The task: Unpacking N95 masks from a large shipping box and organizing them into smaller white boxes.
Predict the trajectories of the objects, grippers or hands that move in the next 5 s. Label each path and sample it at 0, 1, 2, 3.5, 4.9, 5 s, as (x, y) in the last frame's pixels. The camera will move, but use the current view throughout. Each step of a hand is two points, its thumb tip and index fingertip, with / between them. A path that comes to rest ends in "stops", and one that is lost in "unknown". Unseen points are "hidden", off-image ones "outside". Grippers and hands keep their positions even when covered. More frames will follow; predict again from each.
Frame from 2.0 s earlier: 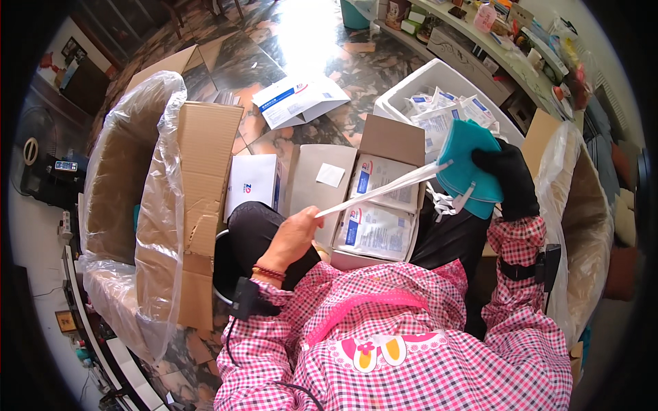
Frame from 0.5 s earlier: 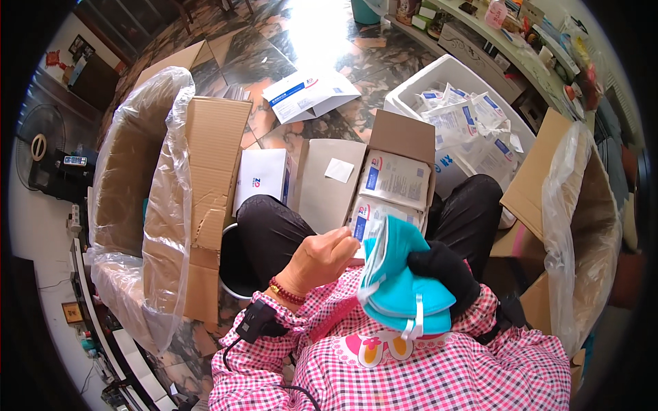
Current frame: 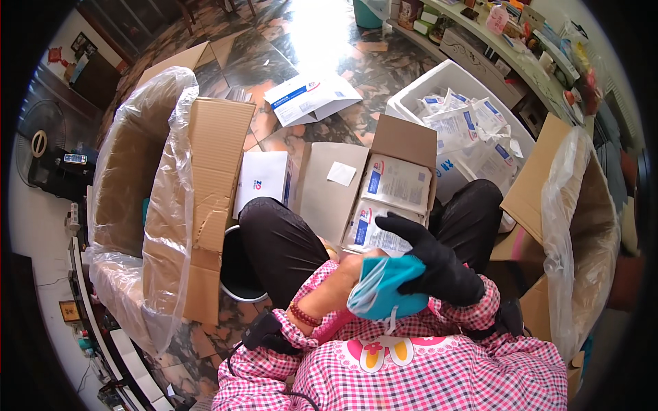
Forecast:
stack of teal N95 masks: (388, 288) (416, 333) (459, 197) (469, 210) (432, 221) (492, 172)
left hand: (390, 286)/(394, 264) (365, 354)/(364, 350) (231, 266)/(243, 259) (397, 237)/(404, 205) (378, 282)/(377, 284) (318, 274)/(322, 281)
right hand: (390, 277)/(385, 253) (407, 301)/(401, 310) (458, 184)/(428, 182) (448, 209)/(425, 189) (468, 181)/(438, 179) (496, 162)/(467, 157)

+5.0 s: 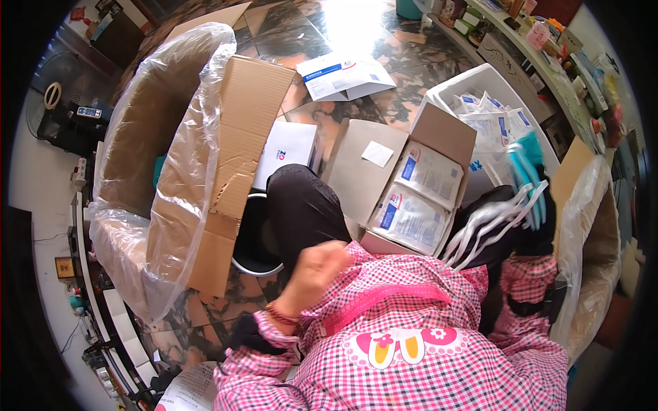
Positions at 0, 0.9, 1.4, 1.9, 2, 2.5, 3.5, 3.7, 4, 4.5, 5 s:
stack of teal N95 masks: (528, 180) (427, 176) (501, 152) (429, 205) (422, 212) (430, 205) (394, 262) (471, 239) (437, 196) (435, 205) (427, 191)
left hand: (342, 255)/(345, 263) (386, 237)/(372, 194) (387, 247)/(384, 254) (375, 242)/(372, 251) (385, 238)/(381, 245) (409, 242)/(394, 242) (366, 312)/(356, 315) (265, 266)/(269, 277) (250, 248)/(263, 242) (258, 249)/(260, 236) (261, 239)/(255, 231)
right hand: (533, 171)/(507, 161) (439, 169)/(442, 161) (519, 138)/(511, 137) (436, 195)/(442, 198) (432, 206)/(447, 203) (402, 258)/(397, 242) (431, 268)/(420, 259) (493, 196)/(485, 191) (470, 194)/(476, 172) (469, 202)/(468, 168) (489, 160)/(472, 142)

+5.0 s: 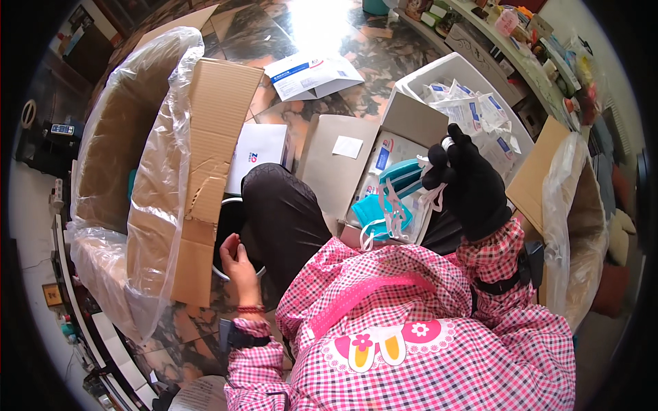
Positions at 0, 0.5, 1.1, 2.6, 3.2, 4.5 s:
stack of teal N95 masks: (403, 178) (411, 190) (423, 204) (376, 151) (358, 141) (409, 189)
single teal N95 mask: (379, 217) (379, 217) hidden (365, 223) (368, 225) (479, 129)
left hand: (241, 243)/(234, 236) (408, 203)/(395, 156) (385, 204)/(383, 181) (340, 147)/(345, 144) (316, 138)/(326, 137) (412, 208)/(413, 214)
right hand: (464, 142)/(445, 125) (458, 178)/(449, 141) (463, 167)/(448, 144) (388, 218)/(404, 199) (390, 212)/(392, 204) (498, 148)/(489, 139)

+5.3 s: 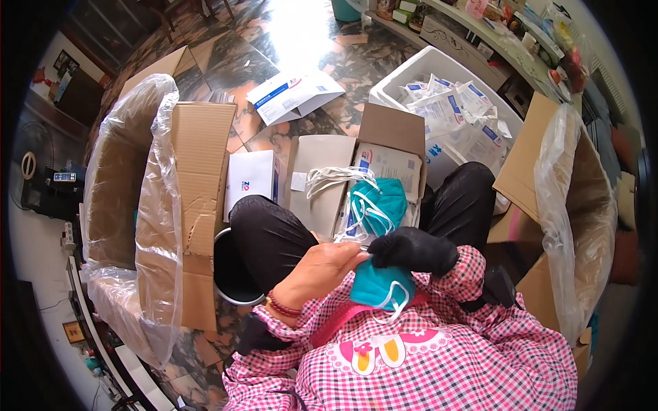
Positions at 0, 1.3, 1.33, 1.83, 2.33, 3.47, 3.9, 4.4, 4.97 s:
stack of teal N95 masks: (377, 203) (377, 203) (377, 203) (385, 208) (382, 214) (381, 243) (392, 249) (389, 256) (340, 211)
single teal N95 mask: (382, 284) (385, 206) (385, 206) hidden hidden hidden hidden hidden (403, 221)
left hand: (359, 257)/(354, 258) (319, 223)/(316, 217) (337, 217)/(332, 211) (373, 218)/(354, 186) (373, 217)/(353, 187) (363, 199)/(359, 199) (372, 222)/(369, 219) (381, 217)/(371, 220) (306, 168)/(309, 182)
right hand: (378, 268)/(366, 256) (407, 204)/(416, 188) (404, 199)/(413, 184) (383, 212)/(393, 194) (377, 211)/(381, 201) (379, 215)/(371, 206) (390, 210)/(383, 203) (395, 222)/(389, 217) (419, 231)/(418, 222)

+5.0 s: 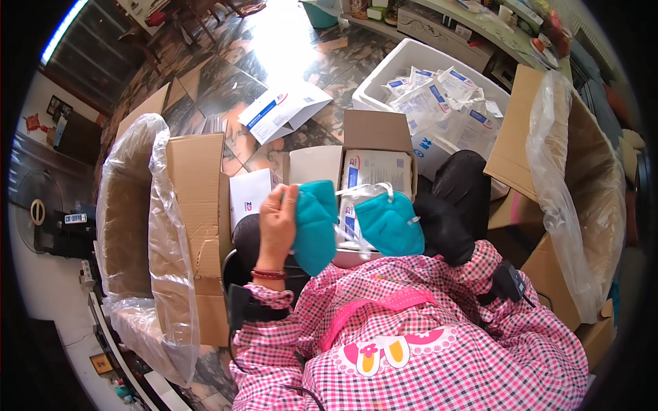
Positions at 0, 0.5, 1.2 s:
stack of teal N95 masks: (314, 226) (363, 253) (372, 285)
left hand: (289, 186)/(295, 198) (356, 215)/(348, 215) (368, 219)/(351, 228)
right hand: (411, 229)/(408, 220) (388, 221)/(370, 205) (379, 248)/(365, 238)

